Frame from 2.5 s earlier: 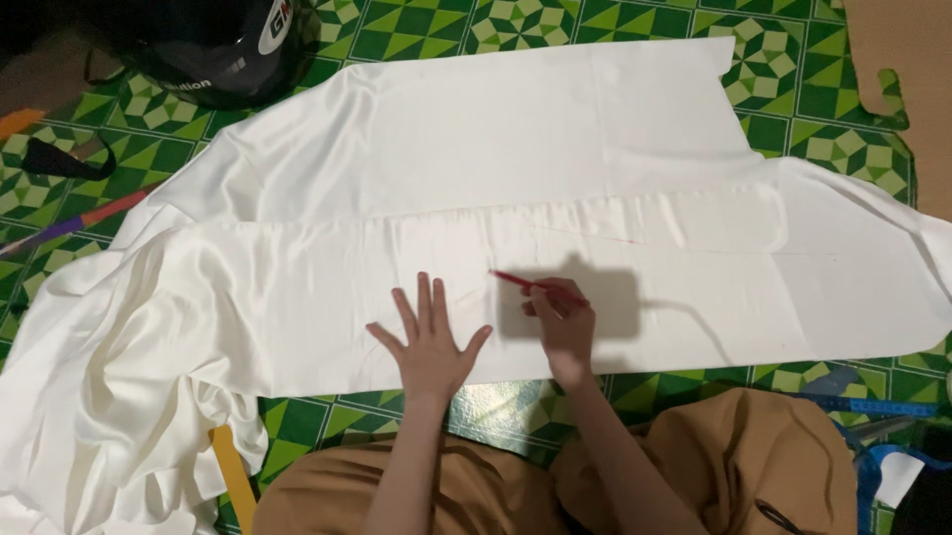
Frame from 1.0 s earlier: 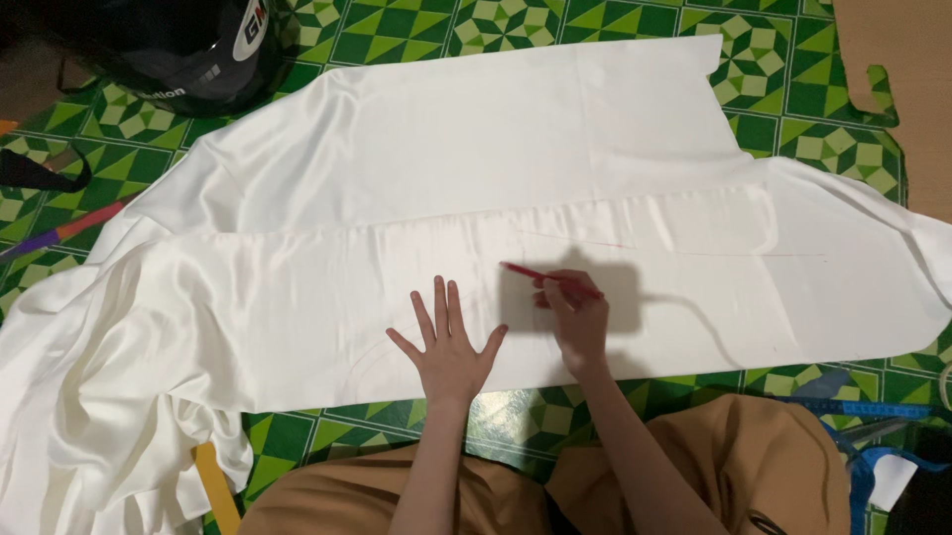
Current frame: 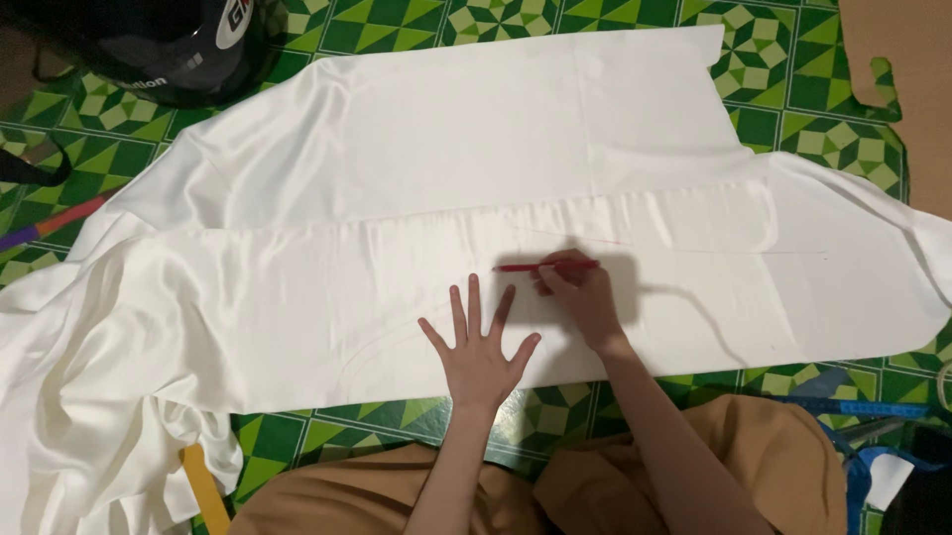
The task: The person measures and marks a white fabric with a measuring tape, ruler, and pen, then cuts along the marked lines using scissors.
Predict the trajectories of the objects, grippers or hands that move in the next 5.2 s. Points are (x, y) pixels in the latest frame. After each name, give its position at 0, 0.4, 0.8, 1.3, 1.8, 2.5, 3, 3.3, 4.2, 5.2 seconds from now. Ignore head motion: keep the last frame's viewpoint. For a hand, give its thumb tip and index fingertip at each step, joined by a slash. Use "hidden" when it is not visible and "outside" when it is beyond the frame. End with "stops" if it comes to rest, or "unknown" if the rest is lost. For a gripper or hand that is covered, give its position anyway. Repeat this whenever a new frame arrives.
red pencil: (546, 266) (545, 266) (562, 242) (556, 225) (559, 215) (555, 214) (606, 208) (712, 261) outside hidden
orange-handled scissors: hidden hidden hidden hidden hidden hidden hidden hidden (762, 410) outside
left hand: (536, 335)/(508, 286) (536, 335)/(508, 285) (538, 334)/(509, 285) (542, 331)/(518, 283) (545, 332)/(519, 281) (548, 332)/(521, 280) (547, 328)/(518, 277) (533, 327)/(502, 278) (595, 387)/(596, 357) (529, 390)/(540, 370)
right hand: (547, 270)/(543, 265) (548, 268)/(544, 263) (563, 243)/(558, 239) (555, 231)/(551, 228) (558, 220)/(554, 217) (556, 212)/(553, 213) (609, 200)/(606, 211) (714, 246)/(713, 256) (810, 523)/(839, 531) outside

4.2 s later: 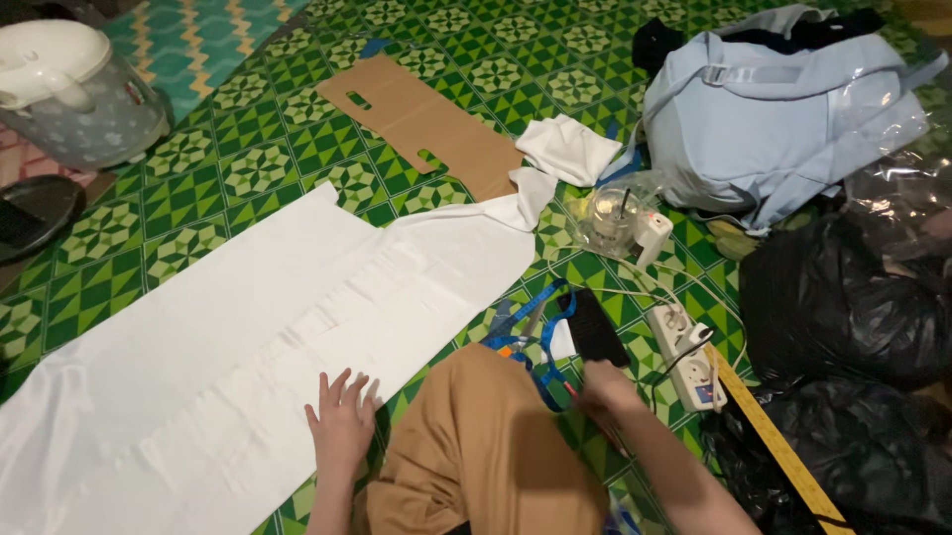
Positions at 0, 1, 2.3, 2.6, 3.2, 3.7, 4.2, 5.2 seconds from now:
red pencil: (598, 416) hidden hidden hidden hidden hidden (578, 349) hidden
orange-handled scissors: (506, 352) (559, 301) (476, 330) (467, 342) (444, 393) (426, 398) stops
yellow L-shaped tailor's ruler: (773, 443) (773, 443) (773, 443) (773, 443) (773, 443) (773, 443) (798, 376) (277, 208)
left hand: (371, 398)/(362, 380) (299, 414)/(298, 396) (460, 300)/(434, 292) (430, 335)/(418, 319) outside (432, 345)/(436, 327) (472, 360)/(477, 344) (524, 281)/(512, 250)
right hand: (573, 396)/(589, 388) (556, 301)/(567, 306) (495, 338)/(492, 334) (478, 359)/(474, 354) (469, 400)/(465, 383) (699, 342)/(704, 335) (776, 403)/(794, 381) (449, 246)/(423, 192)

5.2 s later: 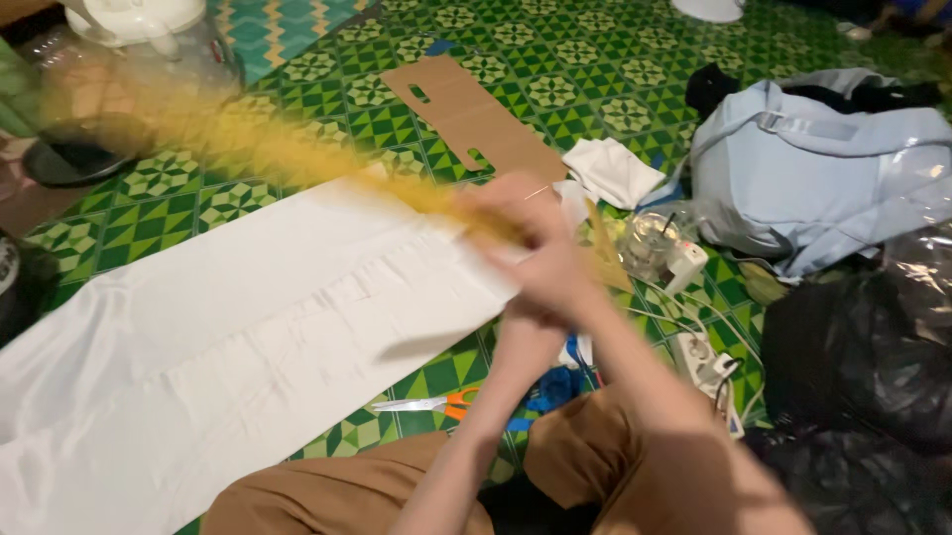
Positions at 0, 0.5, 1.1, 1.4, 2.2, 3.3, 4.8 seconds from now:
yellow L-shaped tailor's ruler: (379, 181) (374, 337) (373, 364) (384, 346) (391, 338) (380, 360) (381, 356)
left hand: (564, 306)/(556, 273) (392, 340)/(389, 337) (390, 367)/(386, 370) (394, 364)/(393, 368) (374, 362)/(370, 348) (346, 392)/(345, 367) (344, 395)/(344, 376)
right hand: (500, 257)/(483, 200) (478, 310)/(469, 300) (500, 311)/(497, 305) (489, 312)/(488, 306) (489, 309)/(489, 303) (491, 308)/(489, 303) (481, 320)/(481, 312)

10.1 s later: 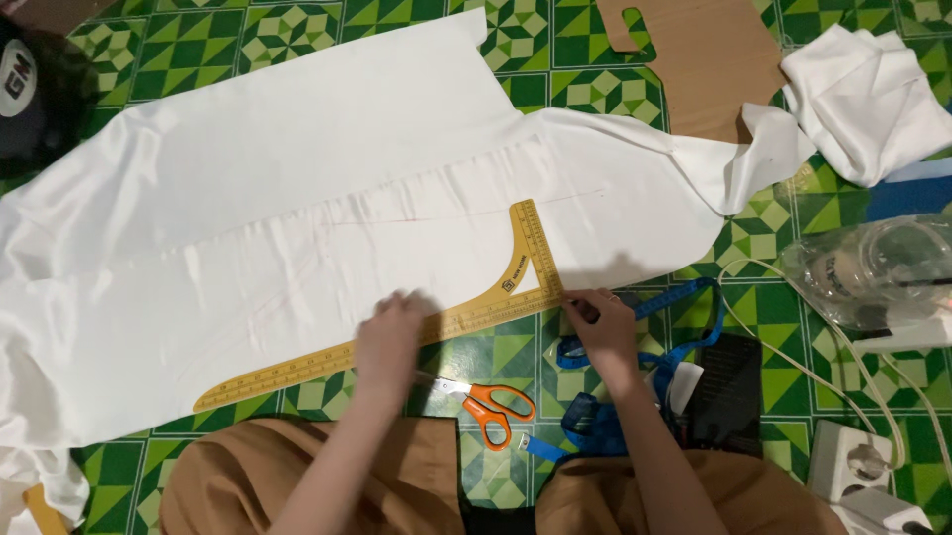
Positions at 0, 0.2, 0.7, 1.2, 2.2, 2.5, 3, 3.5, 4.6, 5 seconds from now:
red pencil: hidden hidden hidden hidden hidden (700, 384) (667, 317) (575, 251) (599, 295) (608, 295)
yellow L-shaped tailor's ruler: (422, 330) (412, 337) (416, 337) (410, 347) stops
left hand: (399, 334)/(409, 307) (499, 310)/(522, 275) (512, 313)/(547, 273) (515, 321)/(547, 278) (515, 321)/(548, 274) (518, 319)/(549, 276) (525, 320)/(552, 270) (529, 311)/(535, 256) stops
right hand: (566, 305)/(567, 289) (568, 305)/(568, 291) (612, 315)/(614, 303) (697, 404)/(698, 391) (683, 407)/(685, 402) (688, 381)/(702, 384) (699, 315)/(687, 302) (569, 252)/(571, 238) (590, 296)/(589, 286) (597, 295)/(596, 285)

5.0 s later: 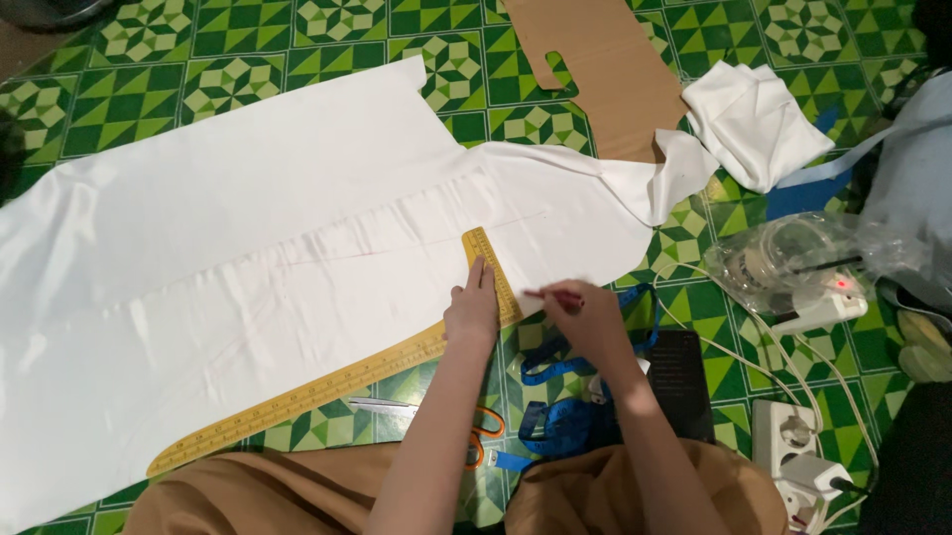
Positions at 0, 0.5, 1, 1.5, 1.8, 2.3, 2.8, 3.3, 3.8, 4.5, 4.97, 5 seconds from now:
red pencil: (553, 297) (519, 253) (547, 301) (614, 312) (631, 313) (622, 326) stops
orange-handled scissors: (467, 424) (467, 424) (467, 424) (467, 424) (467, 424) (447, 433) (470, 404) (582, 409) (567, 390) stops
yellow L-shaped tailor's ruler: (372, 367) (375, 366) (372, 366) (368, 374) (387, 373) (340, 386) outside hidden hidden hidden hidden hidden
left hand: (483, 320)/(484, 264) (482, 321)/(486, 263) (482, 309)/(486, 262) (473, 329)/(477, 290) (392, 388)/(392, 360) (364, 397)/(353, 354) outside outside (324, 476)/(320, 452) (510, 321)/(515, 342) stops
right hand: (544, 297)/(542, 289) (516, 255)/(516, 243) (543, 307)/(542, 294) (604, 321)/(604, 307) (596, 346)/(605, 325) (466, 445)/(468, 420) (495, 428)/(500, 405) (561, 402)/(594, 426) (559, 383)/(583, 418) (551, 390)/(579, 416) stops

